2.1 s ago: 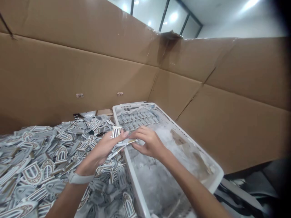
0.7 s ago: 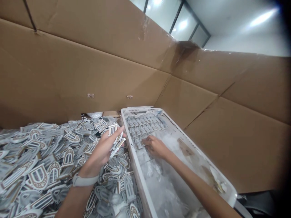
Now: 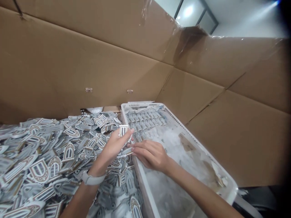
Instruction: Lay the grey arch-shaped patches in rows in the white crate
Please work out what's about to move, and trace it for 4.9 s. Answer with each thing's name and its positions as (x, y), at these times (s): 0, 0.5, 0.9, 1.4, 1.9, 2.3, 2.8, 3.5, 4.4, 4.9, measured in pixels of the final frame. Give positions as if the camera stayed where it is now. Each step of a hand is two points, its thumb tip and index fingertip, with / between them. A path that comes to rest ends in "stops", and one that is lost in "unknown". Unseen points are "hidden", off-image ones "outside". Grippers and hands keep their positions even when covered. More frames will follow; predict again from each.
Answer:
handful of grey arch patches: (124, 136) (102, 126) (108, 127) (111, 128) (127, 142) (130, 159) (124, 157) (125, 158) (128, 155) (118, 137)
grey arch patch: (129, 150) (149, 134) (151, 135) (149, 135) (149, 135) (149, 135) (149, 135) (149, 135) hidden hidden
grey arch patch: hidden hidden hidden hidden hidden (135, 151) (161, 131) (154, 134) (159, 143) hidden
grey arch patch: hidden hidden hidden hidden hidden hidden hidden hidden (131, 161) (141, 144)
left hand: (134, 129)/(131, 136) (113, 119)/(110, 123) (118, 120)/(116, 126) (122, 122)/(119, 127) (138, 138)/(133, 147) (143, 153)/(137, 165) (135, 140)/(130, 154) (138, 143)/(133, 152) (140, 137)/(135, 146) (120, 120)/(121, 130)
right hand: (135, 156)/(132, 152) (151, 134)/(150, 134) (152, 140)/(152, 139) (153, 140)/(150, 141) (149, 139)/(141, 132) (141, 156)/(138, 153) (161, 129)/(161, 128) (156, 134)/(155, 132) (137, 161)/(135, 159) (144, 146)/(146, 142)

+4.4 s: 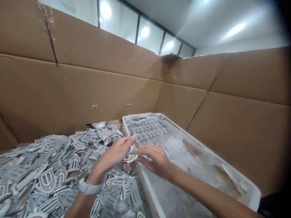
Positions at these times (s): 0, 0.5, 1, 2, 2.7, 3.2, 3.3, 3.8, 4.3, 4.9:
handful of grey arch patches: (129, 153) (120, 137) (136, 148) (133, 149) (134, 148) hidden hidden hidden hidden hidden
grey arch patch: (131, 157) (140, 143) (164, 139) (161, 139) hidden hidden hidden hidden hidden hidden
grey arch patch: hidden hidden hidden hidden hidden (135, 148) (150, 131) (168, 131) (166, 135) (164, 139)
left hand: (137, 134)/(136, 146) (120, 121)/(122, 132) (140, 136)/(140, 148) (138, 136)/(137, 145) (137, 135)/(137, 145) (131, 132)/(139, 142) (130, 131)/(139, 143) (132, 131)/(139, 145) (133, 132)/(139, 145) (134, 132)/(139, 145)
right hand: (137, 158)/(135, 152) (143, 144)/(145, 140) (164, 137)/(164, 130) (159, 137)/(159, 137) (149, 134)/(148, 133) (136, 148)/(137, 144) (151, 129)/(153, 130) (168, 132)/(167, 129) unknown

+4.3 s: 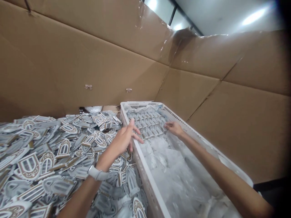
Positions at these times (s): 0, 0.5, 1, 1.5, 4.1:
left hand: (134, 118)/(139, 134) (135, 119)/(139, 134) (136, 119)/(139, 134) (136, 121)/(139, 133) (27, 135)/(10, 124)

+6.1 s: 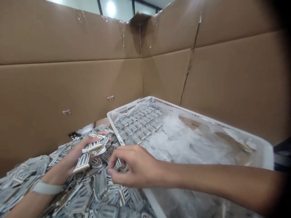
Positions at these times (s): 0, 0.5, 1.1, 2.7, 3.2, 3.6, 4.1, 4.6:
bunch of grey arch patches: (92, 150) (94, 154) (95, 158) stops
grey arch patch: hidden hidden (92, 151) (160, 119) (158, 121) (157, 121) (155, 121) (160, 119)
grey arch patch: (83, 162) (87, 163) (91, 166) stops
left hand: (102, 139)/(106, 132) (102, 141)/(105, 139) (100, 140)/(110, 139) (101, 139)/(110, 142) (103, 139)/(110, 143) unknown
right hand: (113, 173)/(112, 171) (112, 160)/(110, 158) (102, 157)/(105, 144) (161, 120)/(163, 119) (160, 124)/(163, 122) (159, 124)/(163, 122) (157, 122)/(159, 120) (163, 119)/(161, 118)

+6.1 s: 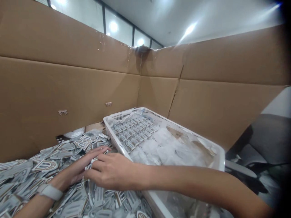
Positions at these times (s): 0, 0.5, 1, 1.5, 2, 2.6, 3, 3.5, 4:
grey arch patch: (87, 173) (89, 172) (79, 187) (79, 186) (101, 140) (157, 121) (157, 124) stops
right hand: (95, 172)/(92, 172) (92, 179)/(84, 177) (90, 190)/(90, 183) (93, 186)/(85, 177) (113, 141)/(103, 137) (155, 121)/(157, 119) (155, 124)/(157, 123) (159, 129)/(158, 128) (158, 127)/(158, 127)

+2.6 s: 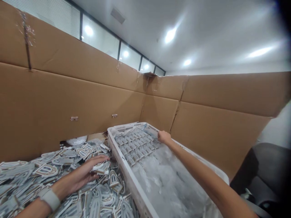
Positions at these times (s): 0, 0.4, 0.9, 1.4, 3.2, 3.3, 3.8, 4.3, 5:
grey arch patch: (158, 137) (158, 141) (158, 143) stops
grey arch patch: hidden hidden hidden hidden (118, 159) (128, 152) (133, 173) (133, 176) hidden
right hand: (156, 138)/(158, 136) (157, 141)/(158, 140) (160, 146)/(159, 145) (160, 144)/(159, 145) (126, 165)/(119, 167) (135, 156)/(131, 160) (139, 175)/(136, 177) (139, 176)/(138, 181) (104, 170)/(103, 164)

